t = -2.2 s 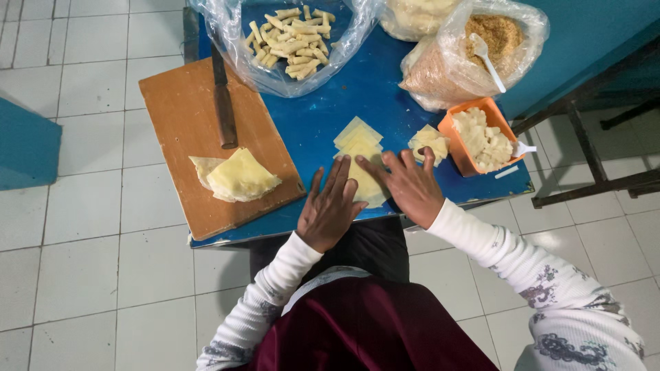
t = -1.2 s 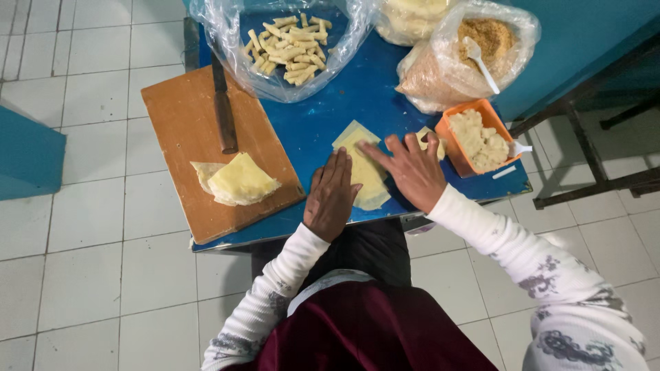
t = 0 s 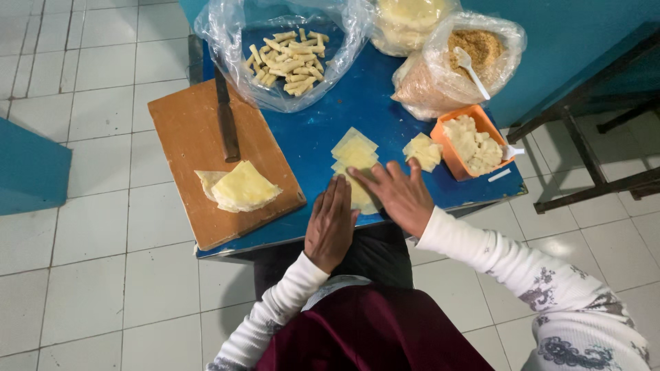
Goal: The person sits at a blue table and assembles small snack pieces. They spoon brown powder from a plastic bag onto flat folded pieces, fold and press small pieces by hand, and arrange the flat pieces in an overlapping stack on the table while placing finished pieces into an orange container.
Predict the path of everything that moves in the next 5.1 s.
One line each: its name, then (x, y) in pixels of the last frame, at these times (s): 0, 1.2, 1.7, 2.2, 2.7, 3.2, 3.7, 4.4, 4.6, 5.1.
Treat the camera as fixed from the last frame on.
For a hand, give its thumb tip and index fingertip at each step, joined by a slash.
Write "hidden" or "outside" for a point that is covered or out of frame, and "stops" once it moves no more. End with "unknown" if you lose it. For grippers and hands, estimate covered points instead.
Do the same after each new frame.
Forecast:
white plastic spoon: (470, 71) (470, 71) (470, 71) (483, 63) (485, 72) (413, 147) (377, 198) (465, 113) (470, 59) (468, 69)
left hand: (357, 211)/(346, 179) (351, 211)/(342, 184) (350, 205)/(341, 190) (347, 201)/(343, 198) (346, 201)/(347, 197) (346, 203)/(341, 187) (348, 200)/(339, 177) (350, 200)/(350, 178) (353, 204)/(349, 180) (362, 215)/(357, 187)
right hand: (384, 181)/(347, 163) (498, 217)/(485, 175) (508, 176)/(504, 151) (493, 78)/(493, 73) (501, 84)/(497, 75) (444, 164)/(436, 157) (404, 206)/(399, 198) (487, 141)/(486, 137) (494, 82)/(496, 61) (389, 202)/(391, 195)

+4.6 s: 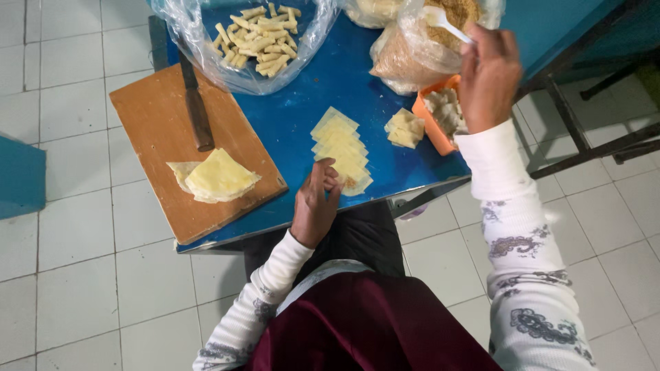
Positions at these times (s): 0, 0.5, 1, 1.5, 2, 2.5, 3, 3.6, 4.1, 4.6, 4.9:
left hand: (339, 187)/(333, 163) (349, 198)/(342, 169) (351, 201)/(343, 170) (351, 203)/(344, 175) (351, 202)/(346, 176) (351, 202)/(346, 177) (343, 190)/(345, 177) (344, 180)/(344, 175) (343, 174)/(342, 169) (346, 176)/(341, 169) (342, 171)/(339, 166)
right hand: (474, 50)/(475, 28) (375, 182)/(377, 175) (377, 182)/(369, 169) (364, 193)/(359, 184) (367, 188)/(362, 178) (366, 189)/(362, 178) (362, 178)/(361, 173) (355, 183)/(355, 172) (353, 180)/(354, 173) (352, 175)/(352, 168) (364, 180)/(350, 165)

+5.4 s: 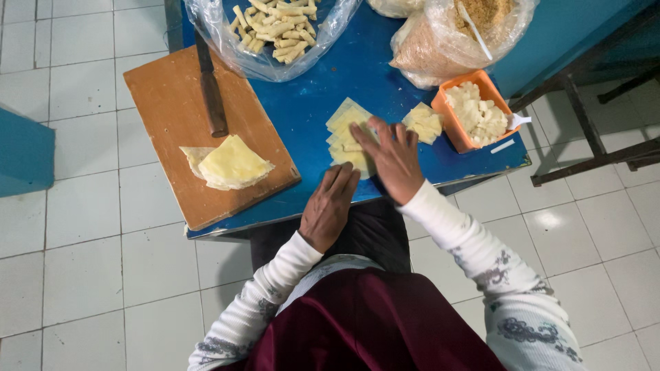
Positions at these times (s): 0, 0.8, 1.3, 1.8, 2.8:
white plastic spoon: (474, 30) (474, 28) (473, 28) (488, 30) (374, 165)
left hand: (344, 194)/(356, 170) (347, 183)/(348, 165) (340, 168)/(336, 167) (334, 166)/(333, 168) (341, 166)/(336, 157)
right hand: (378, 147)/(352, 121) outside (483, 44)/(486, 35) (498, 34)/(495, 26) (404, 172)/(399, 167)

